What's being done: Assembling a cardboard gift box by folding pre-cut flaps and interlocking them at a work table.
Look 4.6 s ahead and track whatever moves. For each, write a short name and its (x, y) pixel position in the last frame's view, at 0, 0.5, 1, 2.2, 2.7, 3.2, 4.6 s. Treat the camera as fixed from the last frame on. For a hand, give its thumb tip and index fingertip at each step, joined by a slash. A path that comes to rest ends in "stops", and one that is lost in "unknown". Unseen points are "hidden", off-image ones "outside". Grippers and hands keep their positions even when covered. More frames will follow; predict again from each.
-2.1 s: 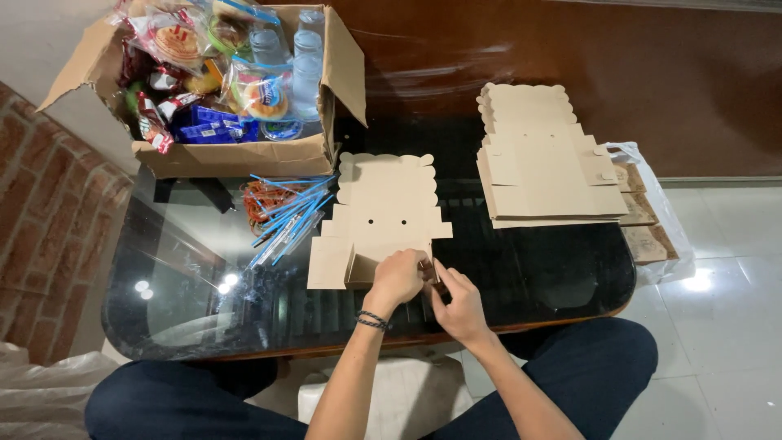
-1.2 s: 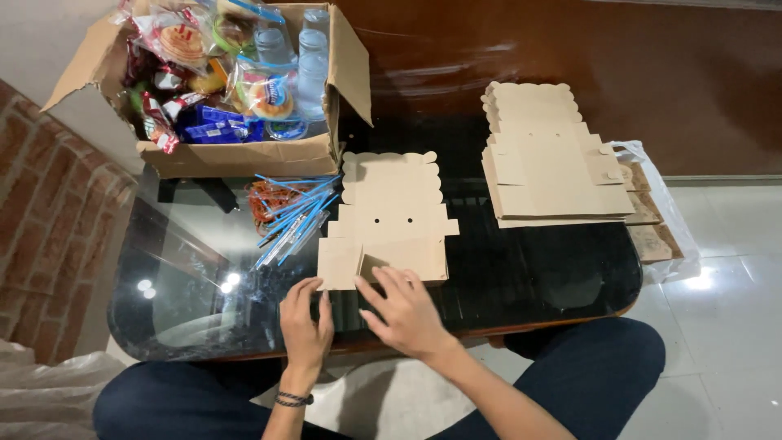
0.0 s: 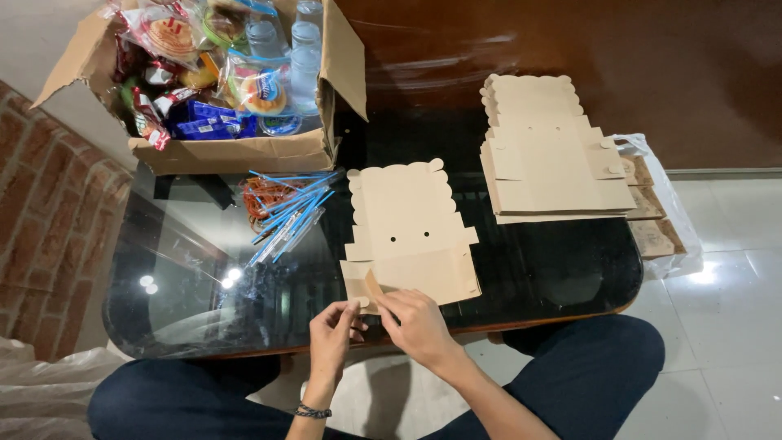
left hand: (356, 303)/(364, 311) (363, 305)/(372, 309) (372, 302)/(379, 314) (374, 298)/(379, 308) (376, 297)/(381, 310) stops

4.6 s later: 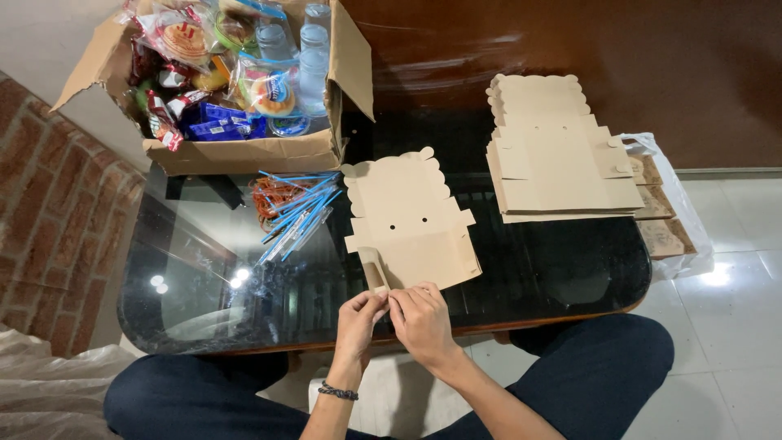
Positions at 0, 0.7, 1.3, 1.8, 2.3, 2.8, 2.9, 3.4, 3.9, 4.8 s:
brown cardboard gift box with scalloped lid: (408, 226) (408, 226) (411, 224) (412, 226) (409, 233) (422, 246) (422, 247) (411, 253) (401, 254) (405, 247)
left hand: (385, 293)/(387, 305) (387, 291)/(390, 301) (387, 290)/(394, 296) (394, 293)/(402, 298) (396, 293)/(390, 307) (396, 300)/(380, 321) (396, 302)/(381, 328) (372, 313)/(363, 333) (338, 277)/(330, 279) (350, 225)/(354, 240)
right hand: (390, 295)/(388, 299) (393, 295)/(391, 289) (402, 293)/(400, 287) (401, 294)/(406, 287) (407, 296)/(410, 307) (406, 302)/(407, 310) (405, 298)/(406, 301) (455, 265)/(496, 235) (446, 270)/(486, 254) (450, 283)/(443, 253)

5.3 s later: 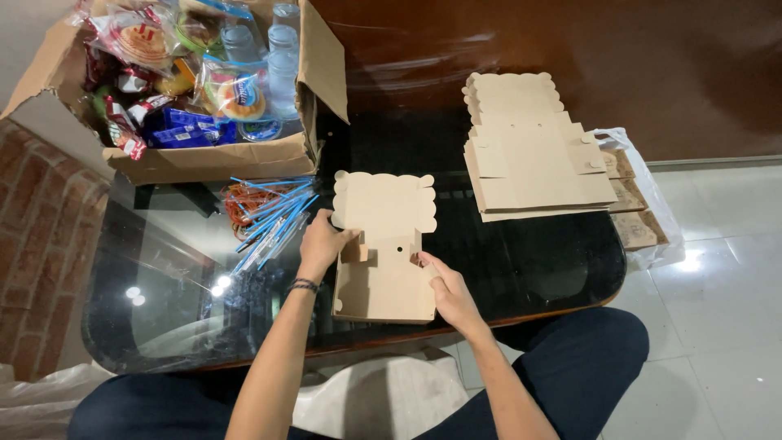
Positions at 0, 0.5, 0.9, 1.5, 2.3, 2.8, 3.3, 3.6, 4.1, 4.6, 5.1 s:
brown cardboard gift box with scalloped lid: (384, 249) (392, 241) (387, 245) (377, 246) (379, 251) (378, 270) (377, 270) (380, 269) (376, 268) (376, 278) (377, 279)
left hand: (358, 234)/(334, 217) (347, 222)/(352, 229) (338, 232)/(349, 232) (324, 234)/(333, 237) (327, 237)/(338, 236) (343, 263)/(347, 255) (314, 249)/(308, 233) (390, 276)/(388, 274) (419, 268)/(417, 277) stops
right hand: (436, 282)/(420, 253) (432, 274)/(448, 242) (425, 278)/(431, 242) (434, 280)/(424, 254) (430, 280)/(423, 252) (418, 266)/(418, 260) (413, 270)/(415, 269) (409, 270)/(415, 258) (406, 281)/(409, 266) (428, 288)/(426, 290) (428, 274)/(422, 284)

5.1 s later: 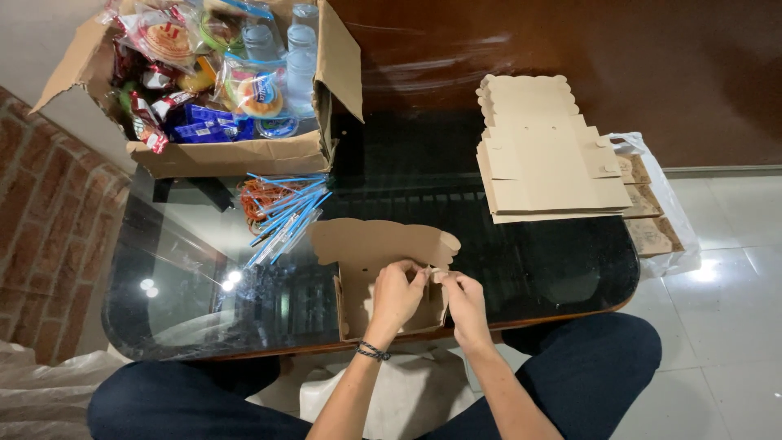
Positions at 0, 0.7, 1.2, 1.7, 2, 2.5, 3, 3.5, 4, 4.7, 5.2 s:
left hand: (426, 271)/(425, 276) (428, 273)/(429, 287) (427, 272)/(431, 286) (428, 274)/(433, 287) (436, 274)/(430, 276) (436, 277)/(436, 272) (428, 279)/(426, 274) (426, 293)/(422, 273) (353, 305)/(366, 290) (323, 289)/(331, 291) (325, 292)/(335, 295)
right hand: (438, 273)/(431, 282) (440, 276)/(436, 287) (441, 276)/(437, 286) (443, 277)/(435, 284) (439, 273)/(428, 279) (439, 273)/(429, 283) (427, 285)/(432, 289) (436, 281)/(443, 295) (422, 278)/(443, 298) (322, 274)/(336, 282) (338, 288)/(335, 290)

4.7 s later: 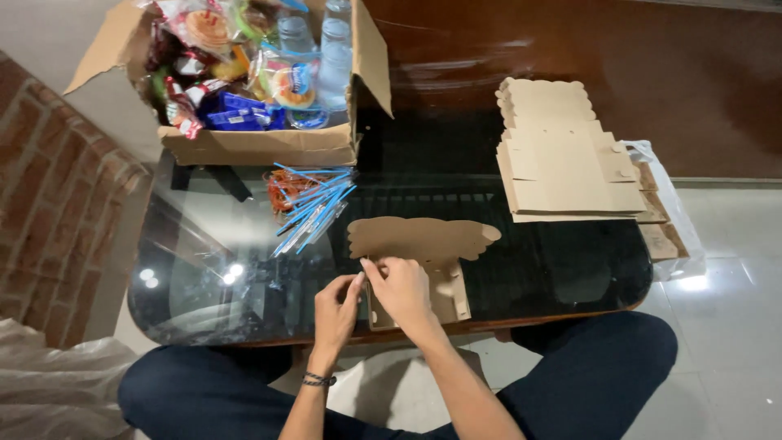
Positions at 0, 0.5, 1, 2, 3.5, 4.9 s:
brown cardboard gift box with scalloped lid: (419, 270) (422, 282) (423, 292) (427, 287) (425, 285) (426, 293)
right hand: (362, 262)/(373, 271) (375, 277)/(372, 279) (382, 279)/(374, 278) (388, 274)/(383, 277) (386, 276)/(380, 275) (384, 279)/(380, 275)

